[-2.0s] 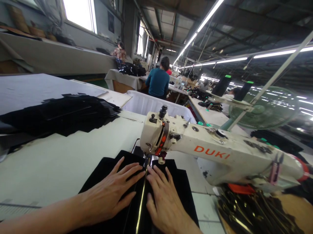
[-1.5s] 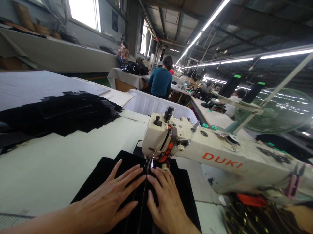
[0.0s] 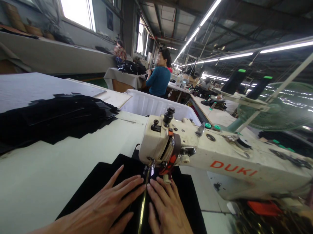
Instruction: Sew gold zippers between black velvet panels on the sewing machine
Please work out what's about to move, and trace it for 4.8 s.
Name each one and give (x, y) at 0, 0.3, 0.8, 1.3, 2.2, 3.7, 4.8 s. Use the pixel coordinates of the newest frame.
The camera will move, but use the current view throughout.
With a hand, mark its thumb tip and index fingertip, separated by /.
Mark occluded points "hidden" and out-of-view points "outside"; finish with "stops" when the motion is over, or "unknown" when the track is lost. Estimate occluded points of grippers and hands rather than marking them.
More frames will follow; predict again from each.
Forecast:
black velvet panels with gold zipper: (143, 208) (143, 208) (144, 207) (145, 200) (144, 218) (144, 225) (143, 224)
left hand: (128, 210)/(146, 188) (128, 212)/(145, 188) (130, 205)/(149, 182) (133, 199)/(151, 178) outside outside outside
right hand: (153, 200)/(145, 186) (154, 200)/(145, 185) (155, 195)/(147, 181) (156, 190)/(149, 175) outside outside outside

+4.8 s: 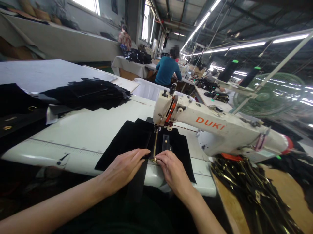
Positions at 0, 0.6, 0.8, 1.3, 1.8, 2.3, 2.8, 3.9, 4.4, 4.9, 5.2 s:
left hand: (144, 160)/(150, 153) (151, 162)/(152, 164) (152, 169)/(153, 172) (132, 165)/(139, 158) (137, 169)/(147, 166) (146, 159)/(150, 162) (144, 159)/(150, 161) (146, 159)/(149, 163) (148, 162)/(151, 166) (147, 160)/(150, 165) (144, 160)/(147, 163)
right hand: (158, 161)/(153, 161) (157, 162)/(151, 157) (156, 166)/(150, 160) (151, 168)/(150, 167) (152, 167)/(152, 167) (152, 168)/(149, 166) (157, 172)/(149, 165) (151, 166)/(148, 164) (154, 167)/(151, 163) (155, 161)/(151, 157) (155, 168)/(148, 164)

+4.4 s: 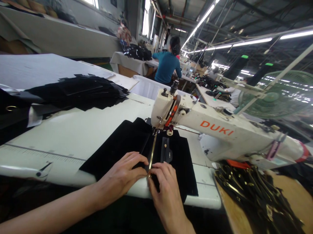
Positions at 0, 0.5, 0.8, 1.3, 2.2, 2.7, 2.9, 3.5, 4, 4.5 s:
left hand: (145, 172)/(149, 177) (143, 170)/(147, 175) (140, 171)/(144, 173) (143, 170)/(150, 170) (142, 169)/(146, 173) (141, 168)/(144, 172) (142, 169)/(145, 171) (142, 171)/(145, 173) (141, 171)/(144, 172) (133, 173)/(144, 159)
right hand: (153, 177)/(148, 174) (154, 170)/(149, 165) (153, 179)/(145, 175) (150, 177)/(145, 176) (152, 174)/(150, 178) (153, 176)/(145, 176) (152, 178)/(143, 177) (149, 176)/(143, 178) (151, 183)/(143, 176) (149, 182)/(140, 177)

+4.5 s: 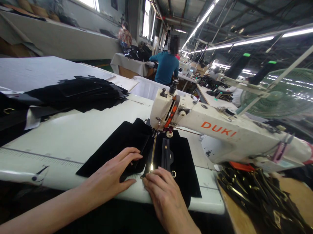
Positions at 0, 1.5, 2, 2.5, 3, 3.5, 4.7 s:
left hand: (131, 176)/(143, 161) (139, 178)/(145, 175) (140, 175)/(143, 174) (139, 177)/(144, 180) (141, 174)/(145, 179) (140, 178)/(143, 184) (132, 185)/(149, 183)
right hand: (148, 186)/(138, 181) (152, 183)/(143, 175) (148, 179)/(144, 177) (148, 180)/(142, 180) (150, 181)/(141, 177) (151, 184)/(147, 176) (151, 182)/(142, 182)

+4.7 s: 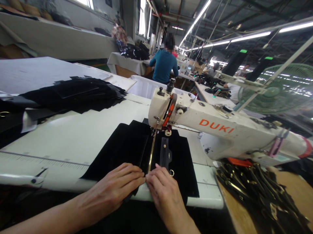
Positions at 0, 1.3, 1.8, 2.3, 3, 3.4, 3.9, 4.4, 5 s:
black velvet panels with gold zipper: (151, 155) (151, 151) (153, 140) (152, 133) (153, 132) (153, 132) (152, 131) stops
right hand: (151, 180)/(142, 181) (151, 167)/(146, 171) (152, 154)/(148, 156) (154, 144)/(150, 143) (156, 141)/(157, 134) (159, 134)/(158, 132) (158, 143)/(152, 138) (157, 138)/(153, 135) (158, 139)/(153, 134)

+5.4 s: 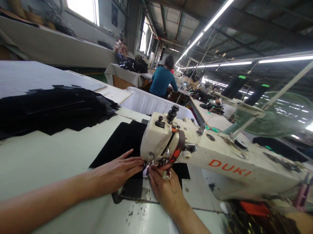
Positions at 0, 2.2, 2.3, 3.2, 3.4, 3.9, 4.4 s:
black velvet panels with gold zipper: (142, 157) outside outside outside outside outside outside
left hand: (125, 174)/(147, 170) outside outside outside outside outside/(103, 233) outside/(108, 221)
right hand: (152, 172)/(146, 167) outside unknown

